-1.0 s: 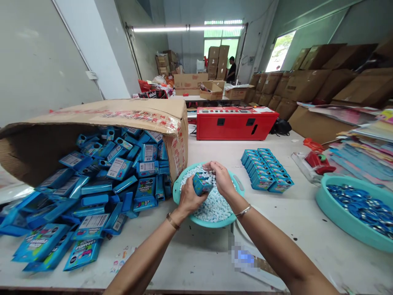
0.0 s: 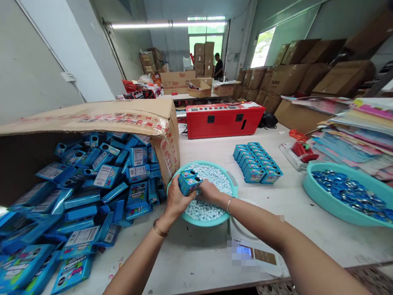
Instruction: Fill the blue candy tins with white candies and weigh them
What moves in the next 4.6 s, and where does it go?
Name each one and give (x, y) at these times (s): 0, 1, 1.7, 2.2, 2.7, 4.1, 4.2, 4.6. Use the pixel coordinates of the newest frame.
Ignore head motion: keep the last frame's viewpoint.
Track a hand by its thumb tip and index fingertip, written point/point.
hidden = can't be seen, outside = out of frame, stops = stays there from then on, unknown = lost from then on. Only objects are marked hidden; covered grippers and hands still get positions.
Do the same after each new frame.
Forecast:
blue candy tin: (188, 178) (199, 181) (190, 185) (186, 185) (194, 188) (188, 188) (184, 184) (189, 184)
blue candy tin: (190, 185) (201, 188) (194, 195) (189, 198) (199, 201) (189, 201) (185, 196) (189, 196)
left hand: (194, 190)/(181, 174) (203, 196)/(193, 178) (197, 200)/(182, 182) (197, 204)/(180, 186) (201, 202)/(185, 185) (194, 206)/(183, 184) (192, 204)/(181, 183) (195, 204)/(183, 180)
right hand: (198, 194)/(195, 187) (204, 165)/(205, 165) (202, 200)/(201, 188) (201, 182)/(202, 182) (212, 169)/(212, 170) (203, 180)/(201, 177) (203, 186)/(199, 180) (208, 180)/(206, 178)

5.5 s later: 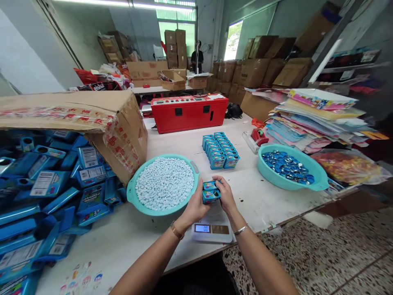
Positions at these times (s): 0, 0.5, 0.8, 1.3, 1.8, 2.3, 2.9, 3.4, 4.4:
blue candy tin: (211, 196) (142, 243) (129, 248) (143, 237) (144, 237) (168, 229) (160, 234) stops
handful of white candies: hidden hidden hidden (175, 178) (179, 180) (220, 169) (224, 174) (224, 174) (229, 173)
left hand: (210, 205)/(204, 178) (150, 242)/(143, 233) (137, 245)/(128, 241) (149, 239)/(137, 228) (153, 235)/(145, 230) (176, 232)/(169, 223) (169, 234)/(162, 228) (169, 234)/(162, 228) (167, 237)/(157, 225)
right hand: (215, 181)/(213, 179) (166, 186)/(166, 174) (161, 192)/(162, 184) (176, 169)/(174, 171) (179, 168)/(175, 172) (221, 154)/(217, 160) (229, 159)/(225, 166) (229, 160)/(225, 167) (233, 162)/(230, 168)

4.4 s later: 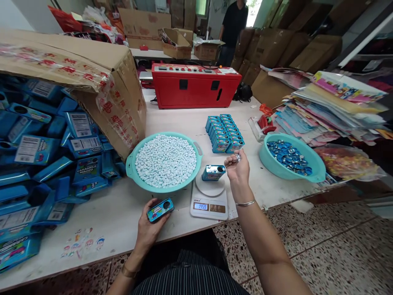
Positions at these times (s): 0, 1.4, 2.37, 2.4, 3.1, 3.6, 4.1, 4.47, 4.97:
left hand: (168, 212)/(157, 200) (167, 212)/(160, 203) (168, 212)/(160, 203) (168, 212)/(160, 203) (168, 211)/(160, 204) (167, 213)/(158, 202) (181, 199)/(180, 186) (190, 183)/(190, 171) (204, 171)/(210, 155)
right hand: (242, 147)/(237, 153) (238, 149)/(235, 158) (240, 148)/(236, 158) (240, 148)/(236, 158) (240, 149)/(237, 158) (244, 148)/(240, 158) (171, 152)/(174, 154) (200, 168)/(199, 169) (210, 172)/(207, 172)

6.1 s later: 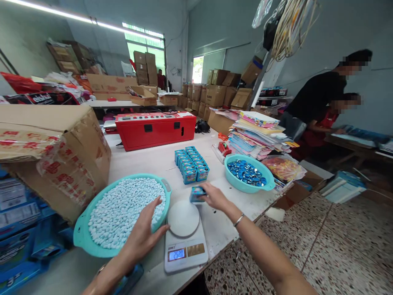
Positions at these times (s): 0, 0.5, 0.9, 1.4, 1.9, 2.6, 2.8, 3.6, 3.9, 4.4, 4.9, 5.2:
blue candy tin: (198, 195) (205, 176) stops
blue candy tin: (129, 279) (129, 279) (127, 280) outside (168, 233) (176, 216) stops
handful of white candies: hidden hidden hidden hidden hidden (147, 190) (146, 190) (162, 183) (196, 187) (196, 193) (197, 191) (202, 188)
left hand: (163, 222)/(161, 199) outside/(98, 278) (129, 284)/(122, 275) outside/(86, 284) (174, 240)/(168, 227) (164, 258)/(157, 236) outside/(106, 287) outside outside/(103, 285) stops
right hand: (200, 197)/(196, 188) (207, 178)/(206, 169) (135, 217)/(135, 197) (130, 209)/(131, 207) unknown

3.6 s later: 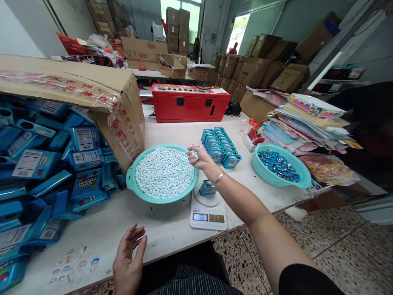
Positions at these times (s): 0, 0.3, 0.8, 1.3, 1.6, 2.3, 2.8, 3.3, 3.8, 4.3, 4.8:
handful of white candies: (195, 156) (226, 166) (228, 172) (228, 170) (233, 169) (229, 173) (228, 173) (228, 174) (228, 175) (227, 175) hidden
left hand: (145, 236)/(135, 225) (155, 230)/(146, 220) (156, 231)/(148, 221) (156, 231)/(148, 221) (155, 231)/(147, 221) (157, 230)/(149, 220) (156, 230)/(148, 219) (156, 230)/(147, 220) (154, 231)/(147, 220) (155, 232)/(148, 221) (192, 214)/(192, 203)
right hand: (190, 146)/(190, 149) (226, 153)/(224, 158) (232, 156)/(228, 165) (231, 159)/(228, 166) (236, 158)/(234, 165) (232, 162)/(231, 168) (231, 163)/(229, 172) (229, 165)/(230, 173) (230, 166)/(229, 169) (230, 165)/(229, 171) (239, 166)/(241, 171)

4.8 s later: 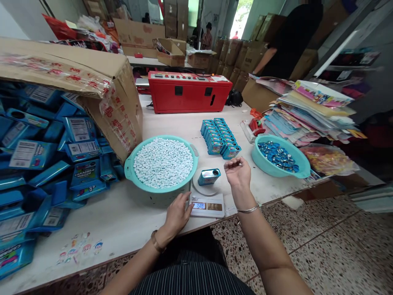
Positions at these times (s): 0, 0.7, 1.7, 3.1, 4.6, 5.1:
blue candy tin: (209, 177) (209, 177) (209, 177) (209, 177) (219, 175) (220, 150)
left hand: (190, 203)/(191, 193) (183, 199)/(185, 201) (180, 183)/(181, 182) (146, 225)/(145, 218) (212, 178)/(218, 165) (223, 151)/(228, 142)
right hand: (238, 156)/(239, 162) (244, 159)/(244, 165) (233, 153)/(226, 159) (173, 149)/(173, 150) (265, 186)/(258, 196) (269, 190)/(264, 200)

